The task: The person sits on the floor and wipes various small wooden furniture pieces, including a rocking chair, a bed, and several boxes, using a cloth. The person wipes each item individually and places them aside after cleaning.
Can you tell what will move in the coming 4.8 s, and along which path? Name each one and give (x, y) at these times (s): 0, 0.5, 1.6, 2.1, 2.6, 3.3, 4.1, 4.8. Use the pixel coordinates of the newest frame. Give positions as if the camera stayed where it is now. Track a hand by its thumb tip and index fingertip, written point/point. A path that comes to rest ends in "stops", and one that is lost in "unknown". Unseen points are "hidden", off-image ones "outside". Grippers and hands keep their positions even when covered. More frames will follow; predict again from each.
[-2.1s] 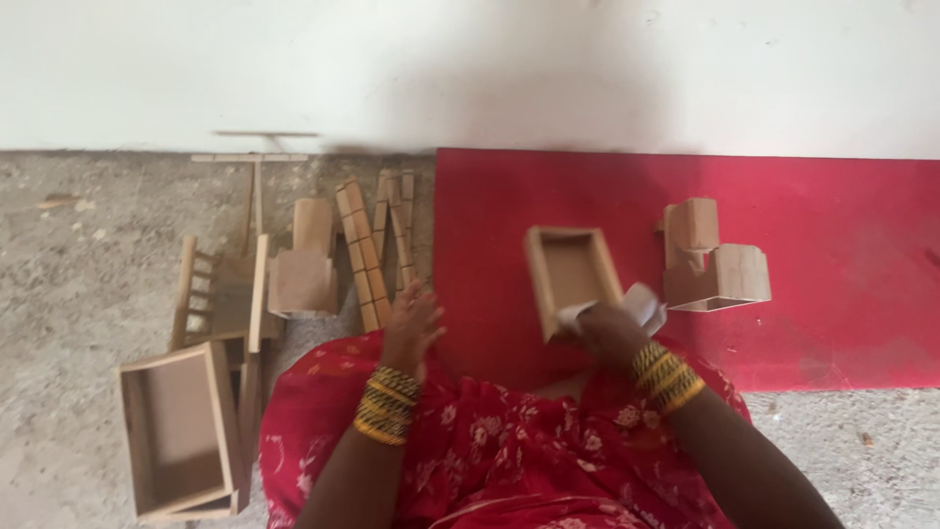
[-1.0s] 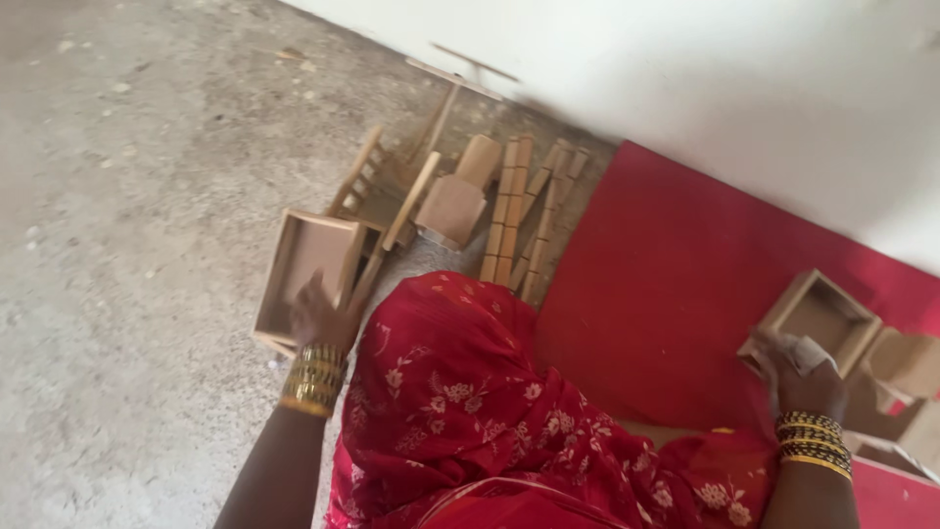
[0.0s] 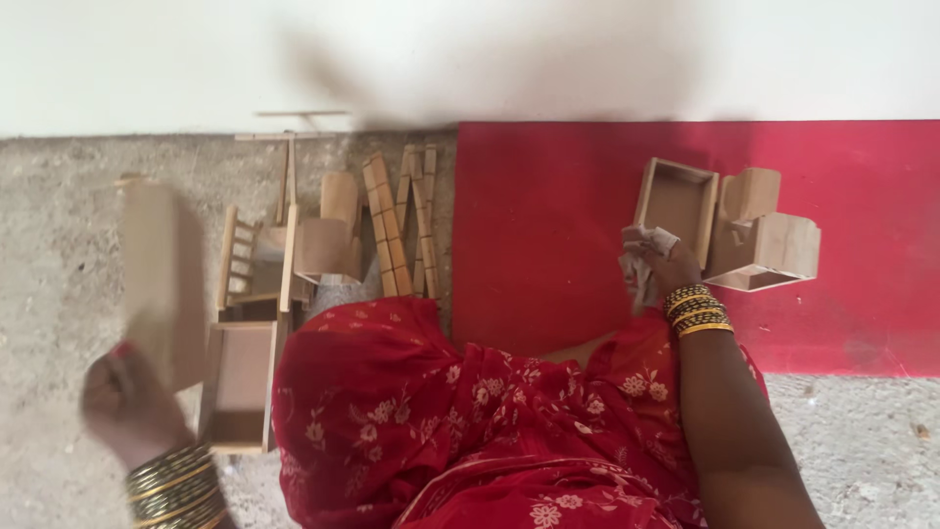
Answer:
white cloth: (643, 260) (609, 266) (572, 256) (564, 258) (588, 282) (545, 342) (605, 223) (631, 221)
shallow wooden box: (162, 287) (523, 280) (520, 291) (521, 297) (528, 280) (509, 229) (549, 274) (544, 275)
left hand: (141, 361)/(158, 363) (482, 285)/(485, 315) (459, 311)/(484, 338) (478, 308)/(469, 344) (472, 288)/(474, 313) (479, 273)/(504, 273) (533, 317)/(535, 286) (511, 292)/(535, 298)
right hand: (641, 248)/(633, 237) (604, 259)/(584, 263) (558, 260)/(556, 254) (558, 269)/(561, 254) (597, 262)/(578, 262) (547, 341)/(544, 321) (582, 243)/(586, 233) (597, 238)/(613, 218)

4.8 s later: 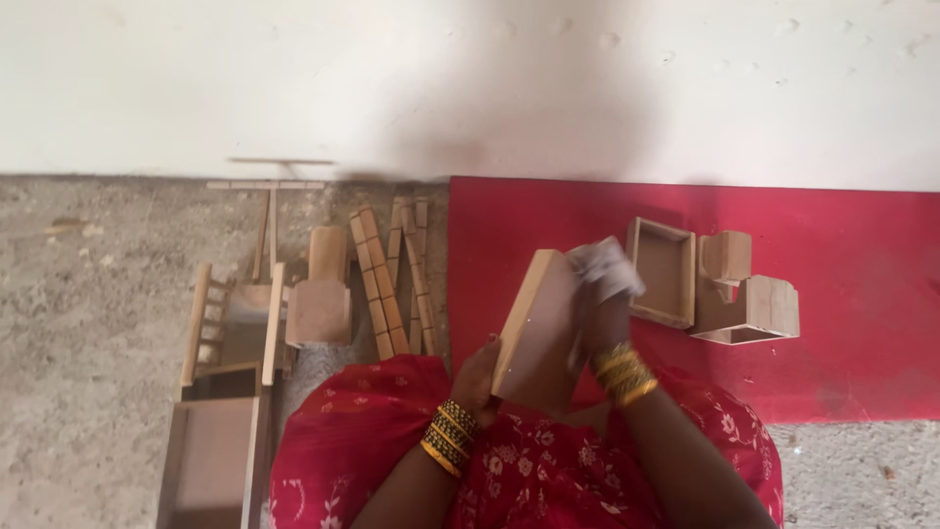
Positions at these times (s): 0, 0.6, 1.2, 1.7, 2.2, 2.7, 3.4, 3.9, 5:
white cloth: (607, 270) (597, 311) (671, 356) (547, 362) (571, 368) (584, 390) (579, 417) (642, 335) (566, 330)
shallow wooden box: (539, 331) (544, 334) (567, 378) (576, 383) (575, 381) (575, 386) (576, 392) (613, 300) (667, 275)
left hand: (494, 342)/(516, 348) (488, 342)/(503, 358) (501, 374)/(504, 326) (515, 363)/(516, 331) (513, 363)/(514, 332) (518, 369)/(518, 339) (515, 363)/(519, 337) (483, 340)/(484, 333) (399, 305)/(377, 293)
right hand: (575, 287)/(589, 267) (615, 276)/(615, 274) (707, 313)/(684, 316) (533, 392)/(536, 391) (534, 382)/(550, 379) (565, 399)/(579, 390) (570, 447)/(574, 440) (611, 346)/(627, 345) (554, 329)/(566, 318)

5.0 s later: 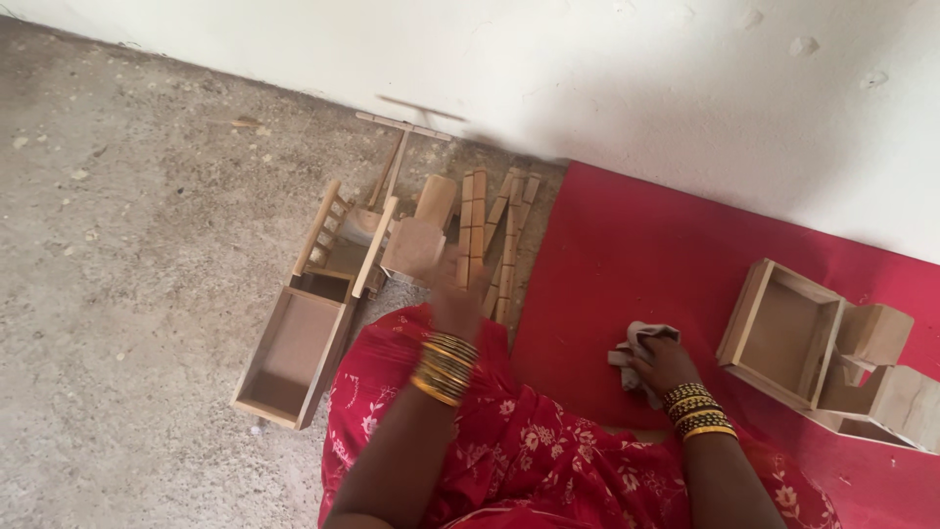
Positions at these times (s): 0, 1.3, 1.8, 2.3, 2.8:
white cloth: (642, 353) (619, 352) (648, 355) (621, 297) (622, 309)
shallow wooden box: (291, 356) (216, 259) (558, 339) (571, 359) (575, 363)
left hand: (484, 271)/(467, 253) (247, 274)/(238, 283) (516, 310)/(532, 322) (534, 323)/(557, 336) (543, 327)/(568, 338)
right hand: (629, 348)/(646, 341) (610, 374)/(609, 341) (643, 340)/(656, 331) (595, 311)/(606, 287) (592, 323)/(592, 304)

